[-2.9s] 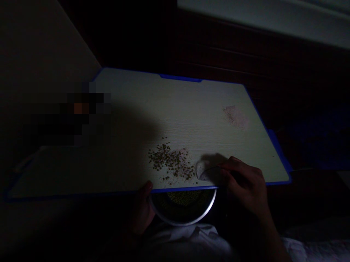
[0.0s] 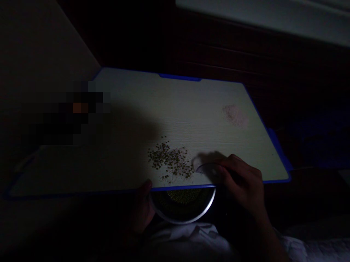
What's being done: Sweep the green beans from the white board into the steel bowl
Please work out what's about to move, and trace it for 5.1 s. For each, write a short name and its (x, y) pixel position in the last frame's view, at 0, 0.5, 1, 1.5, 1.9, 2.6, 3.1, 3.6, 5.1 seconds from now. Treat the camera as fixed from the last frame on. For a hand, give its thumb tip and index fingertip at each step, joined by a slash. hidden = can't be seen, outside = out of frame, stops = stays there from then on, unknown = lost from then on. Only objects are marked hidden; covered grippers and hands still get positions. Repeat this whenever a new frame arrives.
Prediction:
clear plastic spoon: (203, 166) (201, 166) (205, 172) (203, 177) (205, 156) (201, 156) (201, 169) (203, 173) (200, 167)
right hand: (218, 169)/(214, 167) (216, 171)/(212, 168) (218, 174)/(212, 170) (218, 176)/(213, 176) (222, 164)/(218, 157) (219, 162)/(214, 156) (216, 171)/(212, 168) (218, 171)/(214, 172) (217, 169)/(211, 166)

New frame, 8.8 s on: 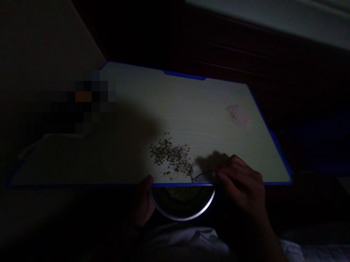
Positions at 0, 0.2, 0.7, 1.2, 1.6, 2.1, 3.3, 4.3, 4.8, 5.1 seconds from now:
clear plastic spoon: (202, 175) (200, 176) (202, 174) (203, 174) (202, 174) (204, 171) (200, 178) (197, 181) (206, 159) (207, 155)
left hand: (154, 175)/(154, 178) (154, 175)/(155, 178) (154, 173)/(157, 176) (153, 173)/(160, 173) (154, 173)/(159, 174) (155, 173)/(157, 175) (154, 174)/(157, 176) (154, 174)/(157, 177) (154, 173)/(156, 177) (153, 173)/(154, 179)
right hand: (218, 175)/(213, 174) (216, 177)/(212, 175) (218, 175)/(213, 173) (219, 175)/(212, 171) (217, 174)/(211, 171) (218, 175)/(214, 170) (217, 181)/(212, 179) (213, 183)/(207, 180) (222, 169)/(219, 163) (226, 166)/(223, 158)

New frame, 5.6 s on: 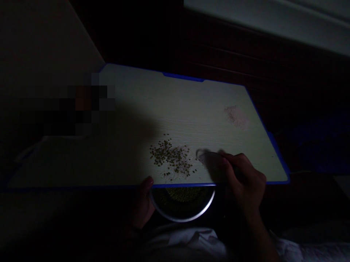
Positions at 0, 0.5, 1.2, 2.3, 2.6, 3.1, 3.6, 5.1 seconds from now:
clear plastic spoon: (205, 156) (205, 156) (205, 163) (209, 166) (209, 161) (207, 165) (204, 166) (202, 165)
right hand: (223, 163)/(219, 156) (223, 163)/(219, 157) (222, 166)/(219, 163) (225, 170)/(224, 171) (229, 167)/(225, 165) (223, 170)/(220, 166) (221, 172)/(216, 169) (220, 169)/(216, 165)

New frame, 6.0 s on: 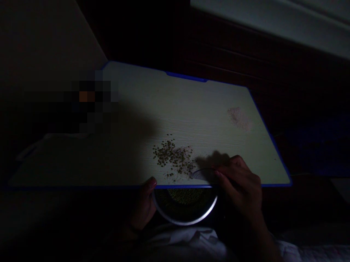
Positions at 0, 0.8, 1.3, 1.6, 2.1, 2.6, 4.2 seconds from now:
clear plastic spoon: (199, 172) (208, 163) (204, 162) (204, 163) (209, 161) (207, 172) (206, 161)
left hand: (156, 177)/(162, 177) (157, 176)/(161, 176) (151, 178)/(156, 171) (151, 177)/(151, 170) (149, 176)/(154, 170) (152, 177)/(158, 174) (148, 176)/(151, 175)
right hand: (216, 175)/(213, 172) (228, 168)/(225, 162) (219, 164)/(213, 160) (220, 164)/(215, 162) (225, 165)/(219, 162) (221, 172)/(214, 170) (221, 167)/(215, 161)

